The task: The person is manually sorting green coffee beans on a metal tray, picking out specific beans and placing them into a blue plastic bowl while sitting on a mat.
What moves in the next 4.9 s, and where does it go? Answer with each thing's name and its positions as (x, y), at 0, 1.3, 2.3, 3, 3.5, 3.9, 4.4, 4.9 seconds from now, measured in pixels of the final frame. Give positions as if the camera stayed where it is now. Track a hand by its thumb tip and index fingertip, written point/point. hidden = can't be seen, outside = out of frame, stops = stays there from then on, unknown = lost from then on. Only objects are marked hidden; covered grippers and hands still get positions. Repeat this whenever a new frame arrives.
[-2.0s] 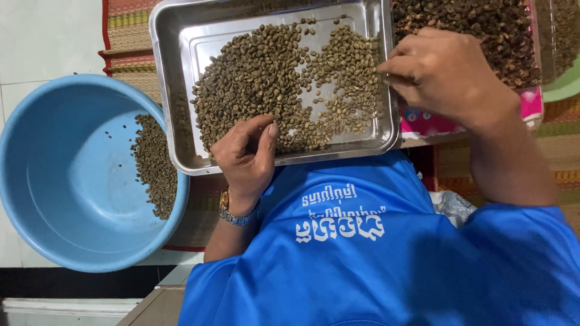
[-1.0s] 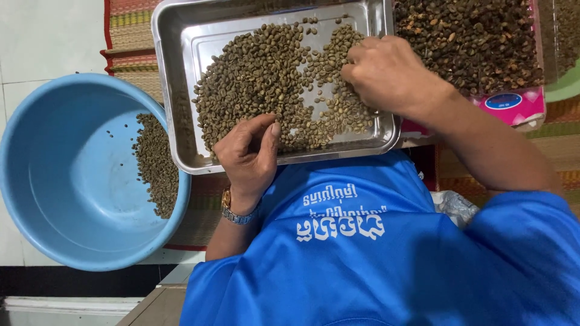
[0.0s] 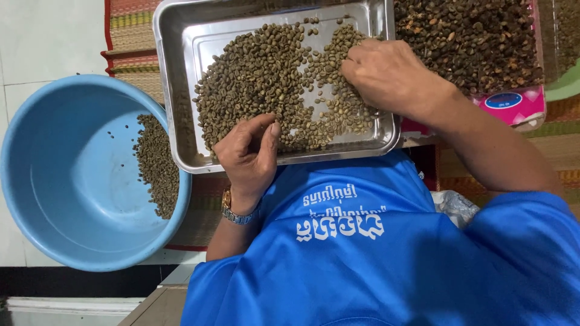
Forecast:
right hand: (363, 68)/(365, 72) (361, 91)/(360, 90) (438, 43)/(431, 36) (335, 120)/(332, 119) (344, 96)/(332, 94) (346, 102)/(338, 99) (342, 99)/(345, 98) outside

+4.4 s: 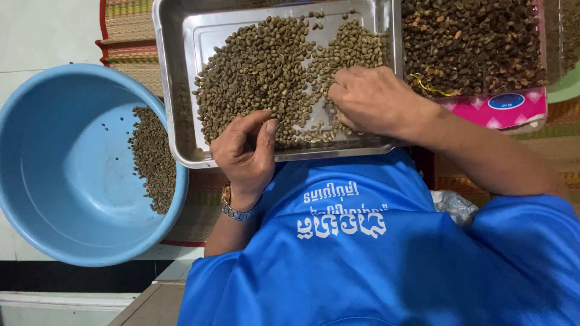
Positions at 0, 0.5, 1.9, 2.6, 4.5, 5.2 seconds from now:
left hand: (271, 118)/(269, 110) (271, 121)/(267, 111) (270, 115)/(269, 109) (271, 120)/(266, 110) (240, 125)/(240, 113) (245, 126)/(245, 111)
right hand: (345, 97)/(349, 95) outside (318, 117)/(316, 119) (431, 28)/(432, 24) (377, 32)/(357, 9) (379, 63)/(355, 66)

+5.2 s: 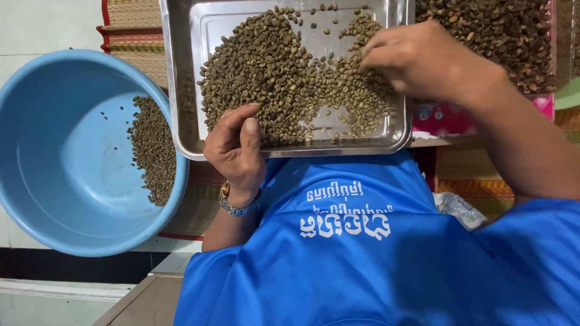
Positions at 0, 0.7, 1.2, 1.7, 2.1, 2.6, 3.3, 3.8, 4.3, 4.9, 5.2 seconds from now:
right hand: (391, 63)/(366, 65) (323, 90)/(329, 93) (358, 84)/(349, 88) (369, 72)/(368, 65) (387, 42)/(362, 43) (352, 83)/(354, 90) (364, 82)/(365, 88) (375, 69)/(381, 76) (346, 71)/(341, 70) (328, 82)/(334, 84) (369, 55)/(377, 49)

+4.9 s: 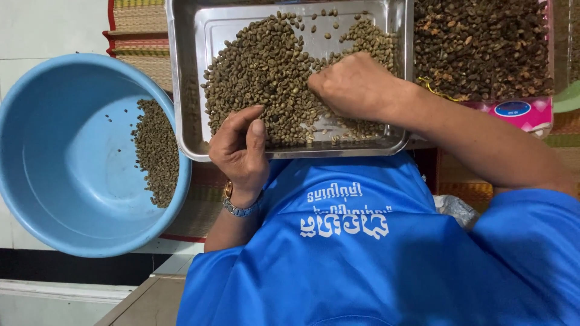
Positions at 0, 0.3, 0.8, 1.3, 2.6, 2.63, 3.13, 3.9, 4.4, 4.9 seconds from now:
right hand: (328, 84)/(334, 87) (368, 58)/(376, 52) (487, 22)/(487, 3) (338, 59)/(341, 61) (349, 51)/(351, 58) (348, 51)/(352, 59) (355, 51)/(353, 45) (357, 51)/(356, 50) (356, 48)/(360, 54) (500, 12)/(512, 6)

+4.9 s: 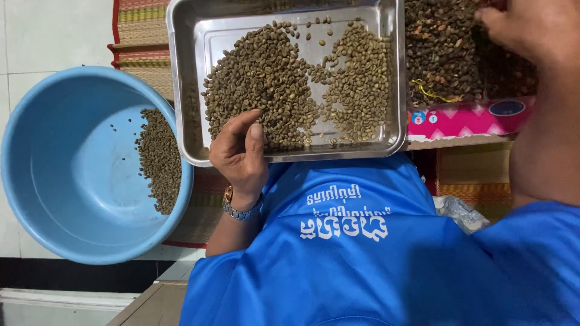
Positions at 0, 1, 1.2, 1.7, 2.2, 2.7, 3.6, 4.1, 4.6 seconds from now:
right hand: (488, 16)/(499, 11) (403, 39)/(402, 28) (488, 18)/(488, 8) (305, 86)/(297, 78) (367, 78)/(353, 74) (352, 118)/(341, 124) (322, 91)/(332, 88) (333, 95)/(334, 92) (444, 28)/(443, 21)

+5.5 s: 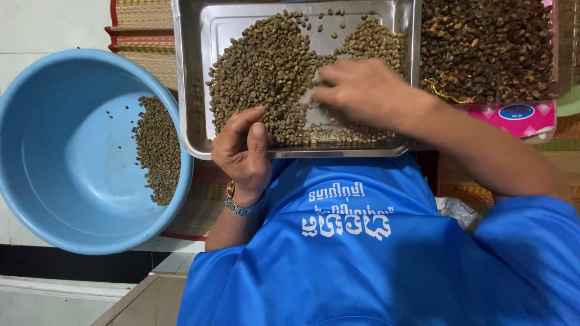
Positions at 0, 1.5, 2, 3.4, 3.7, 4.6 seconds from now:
green coffee beans: (367, 77) (364, 79) (364, 79) (353, 84) (363, 81) (354, 84)
right hand: (332, 102)/(320, 94) (490, 8)/outside (331, 83)/(305, 73) (328, 69)/(336, 80) (476, 8)/outside (350, 78)/(346, 84)

